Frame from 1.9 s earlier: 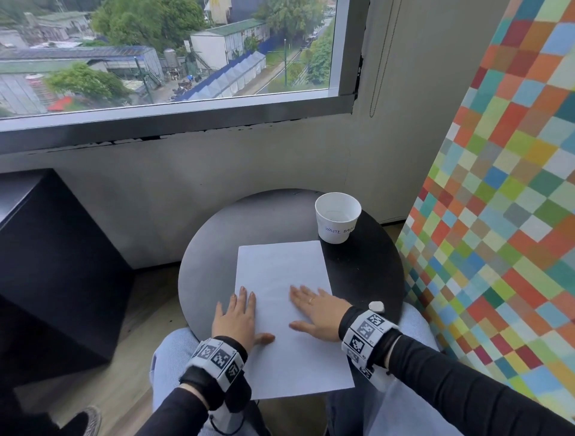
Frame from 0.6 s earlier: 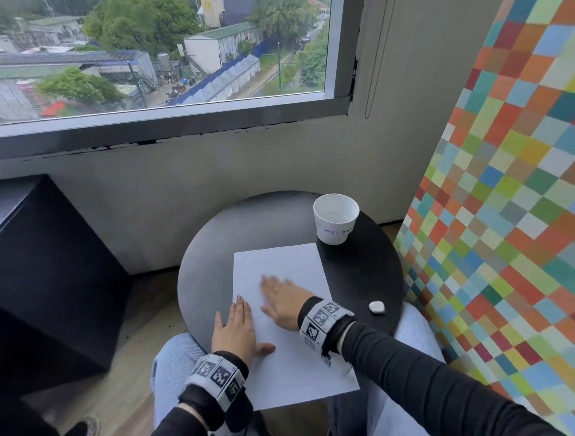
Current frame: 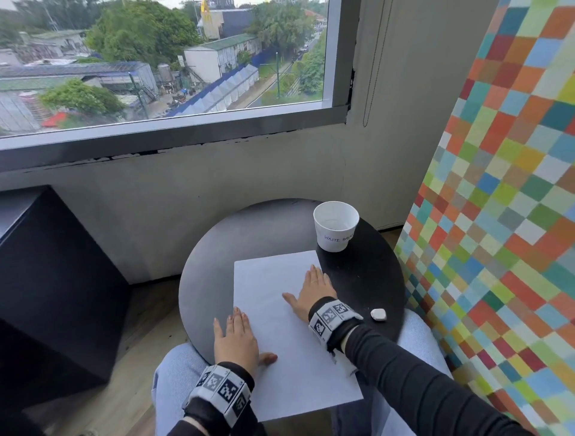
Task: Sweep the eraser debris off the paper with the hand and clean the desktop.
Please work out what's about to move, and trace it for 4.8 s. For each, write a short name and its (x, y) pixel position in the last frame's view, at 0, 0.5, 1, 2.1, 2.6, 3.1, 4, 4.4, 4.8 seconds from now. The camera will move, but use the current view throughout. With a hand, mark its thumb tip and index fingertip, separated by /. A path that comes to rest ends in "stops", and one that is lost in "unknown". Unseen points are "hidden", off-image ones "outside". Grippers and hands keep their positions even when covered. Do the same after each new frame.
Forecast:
left hand: (274, 350)/(239, 309) (274, 348)/(239, 308) (274, 347)/(240, 306) (274, 350)/(239, 308) (274, 348)/(239, 306) (272, 350)/(235, 309) (270, 357)/(232, 314) (270, 358)/(232, 315) (268, 361)/(229, 317)
right hand: (281, 297)/(299, 271) (278, 302)/(290, 272) (286, 289)/(302, 261) (258, 278)/(270, 263) (270, 283)/(283, 261) (291, 300)/(302, 272) (267, 279)/(282, 254) (277, 276)/(296, 257) (288, 290)/(302, 264)

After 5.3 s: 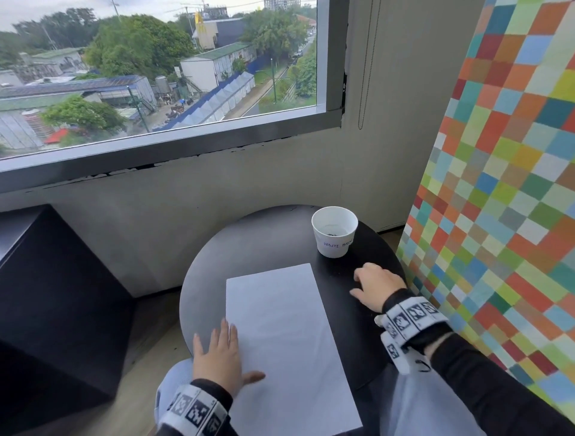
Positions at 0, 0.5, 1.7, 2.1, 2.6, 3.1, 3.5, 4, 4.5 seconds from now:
white sheet of paper: (283, 346) (292, 327) (289, 360) (295, 373) (299, 380) stops
small white eraser: hidden (383, 319) hidden hidden (315, 290) (312, 292) (308, 286) (310, 294) (312, 297)
left hand: (265, 367)/(231, 319) (303, 303)/(293, 272) (307, 317)/(289, 292) (315, 337)/(294, 294) (323, 353)/(319, 305) (324, 353)/(320, 304) (321, 354)/(320, 298) stops
right hand: (348, 289)/(356, 281) (382, 324)/(384, 318) (361, 361)/(321, 349) (354, 357)/(327, 341) (314, 293)/(315, 287) (312, 294)/(309, 287) (307, 289)/(305, 283) (312, 297)/(306, 292) (314, 300)/(308, 296)

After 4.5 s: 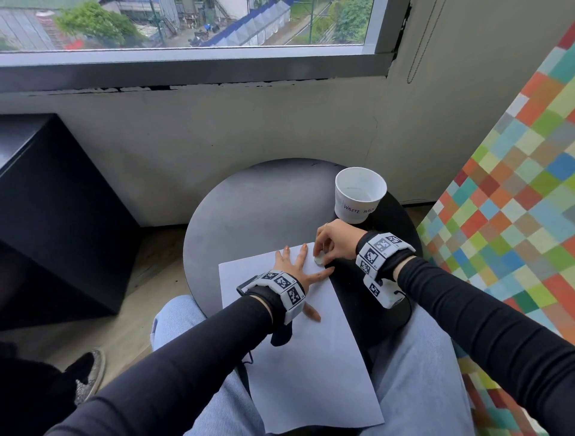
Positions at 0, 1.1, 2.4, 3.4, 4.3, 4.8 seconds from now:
white sheet of paper: (294, 334) (294, 334) (291, 326) (217, 243) (220, 189) (251, 192)
small white eraser: (320, 259) (322, 244) (337, 310) (362, 277) (328, 256) hidden
left hand: (319, 318)/(331, 264) (318, 320)/(330, 266) (245, 290)/(213, 283) (156, 213)/(157, 197) (195, 211)/(189, 201) (243, 238)/(228, 216)
right hand: (322, 262)/(316, 256) (325, 246)/(322, 244) (337, 308)/(339, 308) (358, 276)/(359, 273) (328, 256)/(329, 257) (313, 229)/(319, 228)

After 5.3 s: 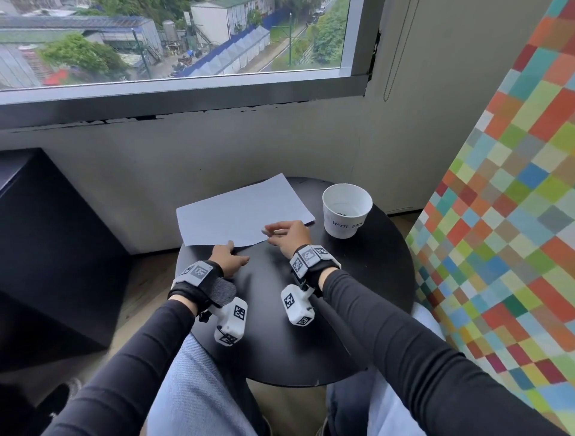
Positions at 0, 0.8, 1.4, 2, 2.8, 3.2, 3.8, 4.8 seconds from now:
left hand: (245, 263)/(237, 257) (250, 261)/(238, 243) (278, 300)/(247, 259) (253, 336)/(246, 262) stops
right hand: (271, 242)/(267, 231) (328, 256)/(329, 237) (331, 311)/(337, 274) (329, 311)/(329, 272) (320, 291)/(326, 257) (325, 263)/(330, 237) (329, 276)/(332, 247) (360, 313)/(373, 278)

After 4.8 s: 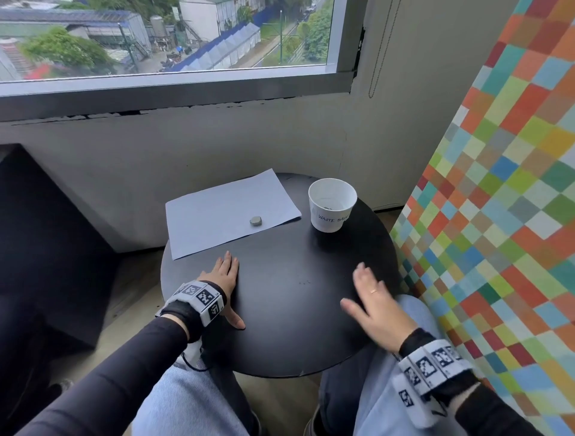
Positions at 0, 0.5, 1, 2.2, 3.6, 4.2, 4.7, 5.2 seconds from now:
left hand: (240, 328)/(233, 255) (240, 328)/(233, 255) (240, 328)/(233, 256) (242, 329)/(233, 257) (301, 305)/(295, 271) (283, 286)/(260, 259) (299, 322)/(285, 286) (302, 337)/(295, 297)
right hand: (343, 304)/(357, 271) (310, 341)/(321, 297) (317, 337)/(320, 290) (303, 260)/(309, 234) (324, 288)/(322, 263) (340, 292)/(343, 260) (327, 325)/(326, 281) (318, 356)/(311, 303)

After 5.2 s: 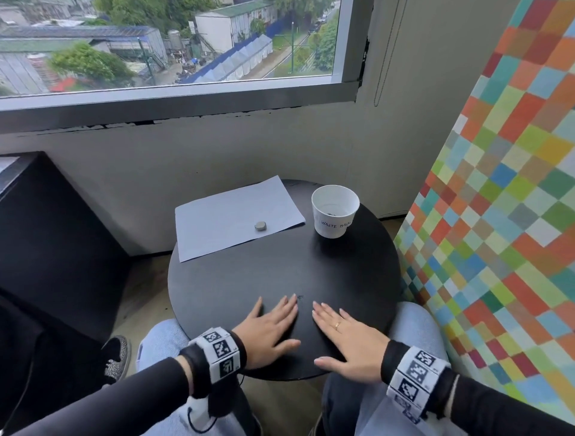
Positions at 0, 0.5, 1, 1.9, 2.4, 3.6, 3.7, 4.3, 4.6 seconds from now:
left hand: (301, 339)/(297, 300) (266, 291)/(255, 266) (265, 300)/(253, 272) (300, 336)/(299, 298) (286, 300)/(268, 274) (285, 312)/(269, 282) (281, 313)/(260, 283) (276, 328)/(259, 294) (304, 338)/(283, 301)
right hand: (317, 359)/(312, 307) (310, 317)/(313, 274) (311, 318)/(311, 275) (331, 301)/(334, 274) (311, 346)/(304, 305) (347, 301)/(357, 271) (354, 300)/(368, 272) (346, 316)/(365, 288) (328, 325)/(342, 291)

